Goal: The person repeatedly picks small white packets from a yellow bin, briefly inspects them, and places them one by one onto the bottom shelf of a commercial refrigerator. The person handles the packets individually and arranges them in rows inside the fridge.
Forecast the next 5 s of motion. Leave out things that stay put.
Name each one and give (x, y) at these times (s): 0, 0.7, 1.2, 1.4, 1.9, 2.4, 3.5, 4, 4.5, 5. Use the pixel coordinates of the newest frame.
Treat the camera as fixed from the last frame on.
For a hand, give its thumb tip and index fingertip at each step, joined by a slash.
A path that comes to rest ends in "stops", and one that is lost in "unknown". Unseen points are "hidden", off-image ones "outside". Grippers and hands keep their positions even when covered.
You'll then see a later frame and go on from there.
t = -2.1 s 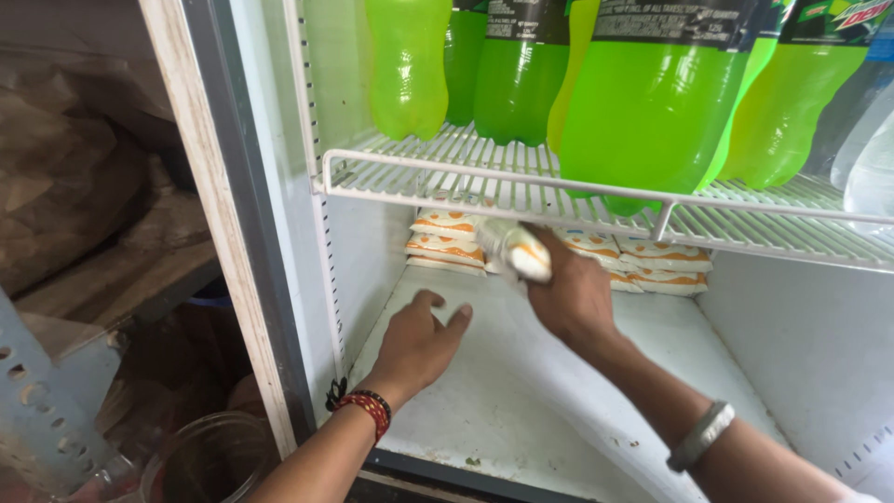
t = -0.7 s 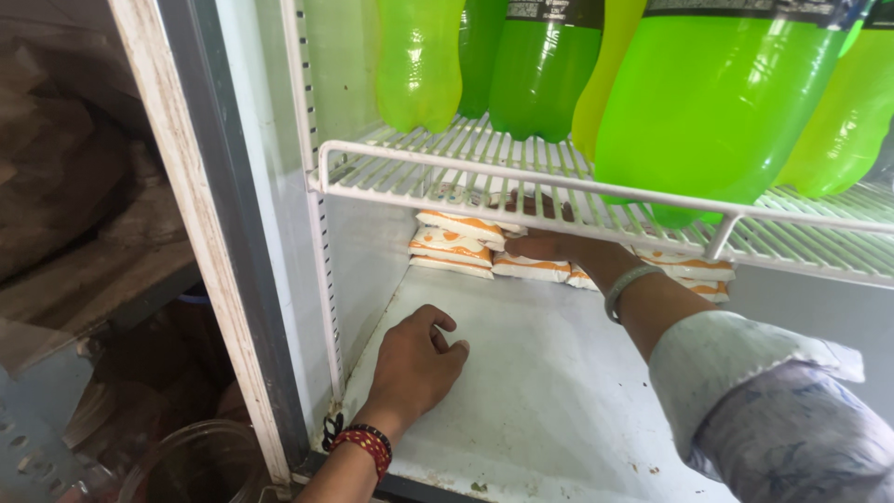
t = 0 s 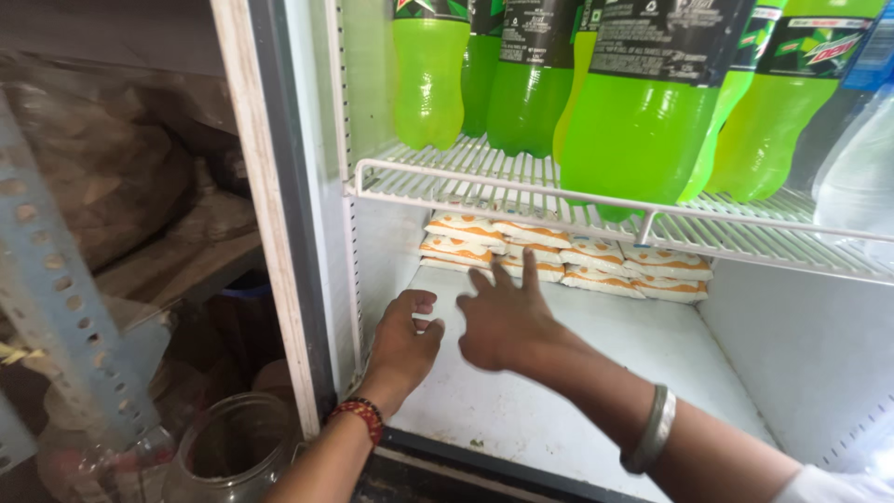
white and orange milk packet: hidden hidden hidden hidden hidden hidden outside outside (14, 480) outside
left hand: (441, 319)/(435, 298) outside unknown
right hand: (476, 343)/(469, 305) outside unknown

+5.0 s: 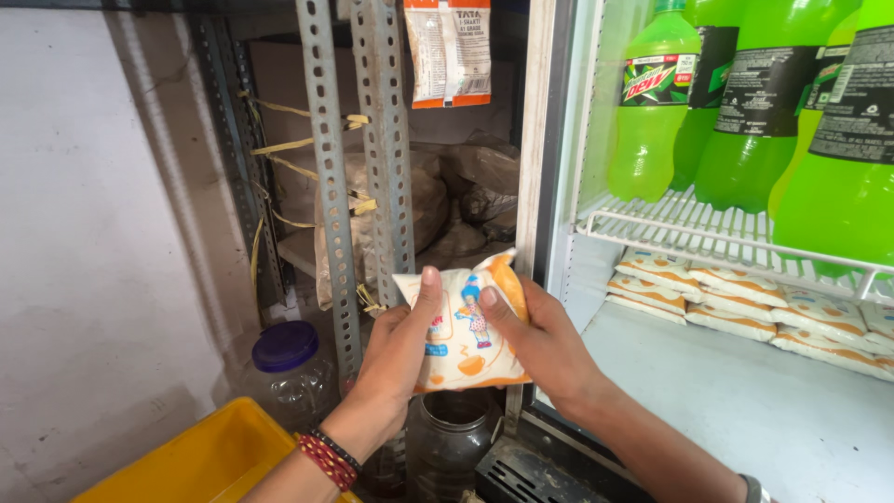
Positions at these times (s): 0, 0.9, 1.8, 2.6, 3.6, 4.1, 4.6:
white and orange milk packet: (465, 326) (470, 318) (701, 382) (810, 302) (817, 315) (815, 309) (812, 299)
left hand: (435, 276)/(464, 317) (441, 269)/(464, 302) (672, 336)/(672, 376) (742, 348)/(716, 339) (766, 401)/(734, 353) (758, 386)/(724, 343) (664, 384)/(656, 360)
right hand: (488, 292)/(472, 292) (492, 286)/(476, 279) (715, 443)/(688, 339) (797, 302)/(792, 273) (762, 300)/(763, 274) (735, 285)/(763, 244) (662, 337)/(660, 341)

